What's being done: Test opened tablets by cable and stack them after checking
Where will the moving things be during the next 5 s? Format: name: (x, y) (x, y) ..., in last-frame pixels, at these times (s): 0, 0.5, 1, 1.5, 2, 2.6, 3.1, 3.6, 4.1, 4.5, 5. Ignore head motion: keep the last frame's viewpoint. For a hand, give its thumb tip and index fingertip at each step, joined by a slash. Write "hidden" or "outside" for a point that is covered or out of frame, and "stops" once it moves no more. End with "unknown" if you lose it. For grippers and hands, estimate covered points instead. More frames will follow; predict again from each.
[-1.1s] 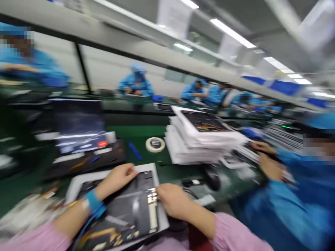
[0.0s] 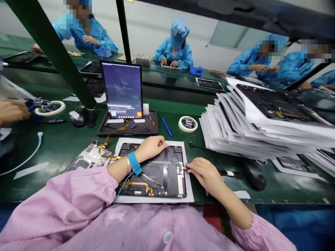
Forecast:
left hand: (169, 145)/(163, 147) (169, 146)/(164, 147) (171, 145)/(166, 147) (172, 145)/(165, 147) (172, 145)/(165, 147) (171, 144)/(165, 148) (111, 109)/(111, 102) (120, 115)/(117, 107) (125, 115)/(120, 101) (128, 113)/(123, 96) (162, 137)/(161, 135)
right hand: (190, 169)/(185, 166) (190, 170)/(185, 168) (195, 168)/(191, 169) (194, 167)/(190, 169) (194, 168)/(190, 170) (192, 166)/(187, 165) (190, 167)/(187, 162) (191, 168)/(188, 161) (191, 168)/(188, 161) (191, 168)/(188, 162) (190, 168)/(187, 165)

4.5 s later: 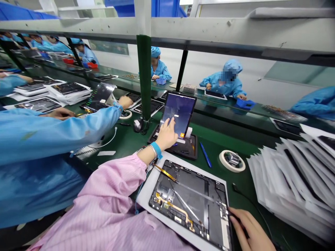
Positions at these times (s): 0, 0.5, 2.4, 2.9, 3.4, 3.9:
black cable with straight plug: (231, 213) (232, 214) (234, 223) stops
black cable with angled plug: (234, 187) (234, 187) (234, 187) (234, 187) (234, 187) (267, 212)
left hand: (175, 134)/(175, 119) (204, 168)/(202, 165) (211, 178)/(203, 179) (211, 178)/(203, 180) (211, 179)/(203, 180) (211, 180)/(201, 182)

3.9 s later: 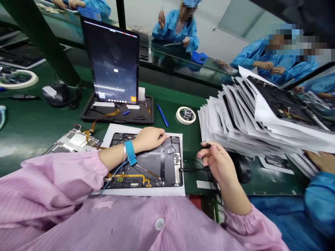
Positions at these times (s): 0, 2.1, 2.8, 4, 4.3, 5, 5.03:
black cable with angled plug: (207, 146) (182, 146) stops
blue pen: (163, 115) (163, 115) (163, 118) (199, 150) (201, 149) (161, 116) (161, 116)
left hand: (168, 136)/(160, 140) (169, 136)/(163, 138) (157, 116)/(155, 113) (130, 156)/(125, 153) (125, 151)/(125, 154) stops

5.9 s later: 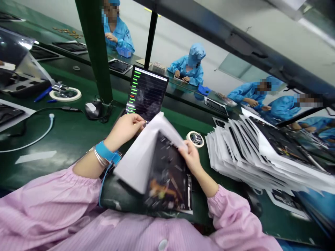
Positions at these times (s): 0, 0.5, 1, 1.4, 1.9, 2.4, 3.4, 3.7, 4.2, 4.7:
opened tablet on white foam sheet: (166, 171) (183, 115) (183, 115) (183, 115) (183, 115) (183, 115) (183, 115) (183, 115) (183, 115) hidden
opened tablet on white foam sheet: (283, 145) (283, 145) (283, 145) (283, 145) (282, 155) (282, 169) (160, 177) stops
left hand: (145, 123)/(145, 125) (149, 137)/(149, 140) (179, 150)/(177, 148) (275, 147)/(258, 153) unknown
right hand: (179, 148)/(182, 146) (200, 110)/(202, 109) (330, 183)/(329, 168) (296, 163)/(286, 160) (307, 188)/(298, 177) outside/(323, 174) (150, 161)/(152, 161) (151, 162)/(153, 162) stops

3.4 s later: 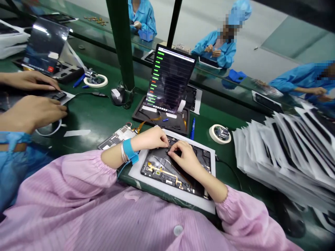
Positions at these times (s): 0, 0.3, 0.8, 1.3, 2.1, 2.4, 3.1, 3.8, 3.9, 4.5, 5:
black cable with straight plug: hidden hidden hidden hidden hidden (222, 190) (217, 184) (218, 184) (217, 185) (217, 185) (217, 181)
black cable with angled plug: (217, 158) (217, 158) (217, 158) (217, 158) (212, 150) (222, 161) stops
left hand: (167, 146)/(168, 148) (165, 150)/(166, 153) (165, 150)/(167, 153) (167, 150)/(167, 153) (196, 142)/(193, 143) (195, 147)/(191, 144) (198, 152)/(193, 151) (198, 151)/(193, 152) (198, 151)/(192, 152) (198, 151)/(193, 152) (201, 151)/(194, 149)
right hand: (169, 152)/(170, 152) (170, 152)/(172, 153) (170, 152)/(171, 154) (172, 151)/(173, 152) (215, 159)/(214, 163) (220, 193)/(221, 194) (220, 186)/(215, 181) (220, 187)/(215, 182) stops

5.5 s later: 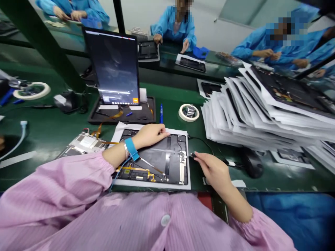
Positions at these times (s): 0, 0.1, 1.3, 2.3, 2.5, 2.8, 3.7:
black cable with straight plug: (193, 155) (194, 159) (184, 156) (184, 157) (185, 157) (185, 158) (191, 153)
left hand: (170, 133)/(164, 135) (170, 133)/(164, 135) (105, 97)/(101, 96) (113, 80)/(99, 75) (114, 76)/(98, 67) (114, 66)/(87, 52) (174, 131)/(165, 136)
right hand: (198, 158)/(194, 155) (196, 160)/(190, 156) (192, 158)/(189, 152) (192, 158)/(191, 152) (191, 158)/(190, 152) (191, 157)/(190, 152) (193, 150)/(190, 148)

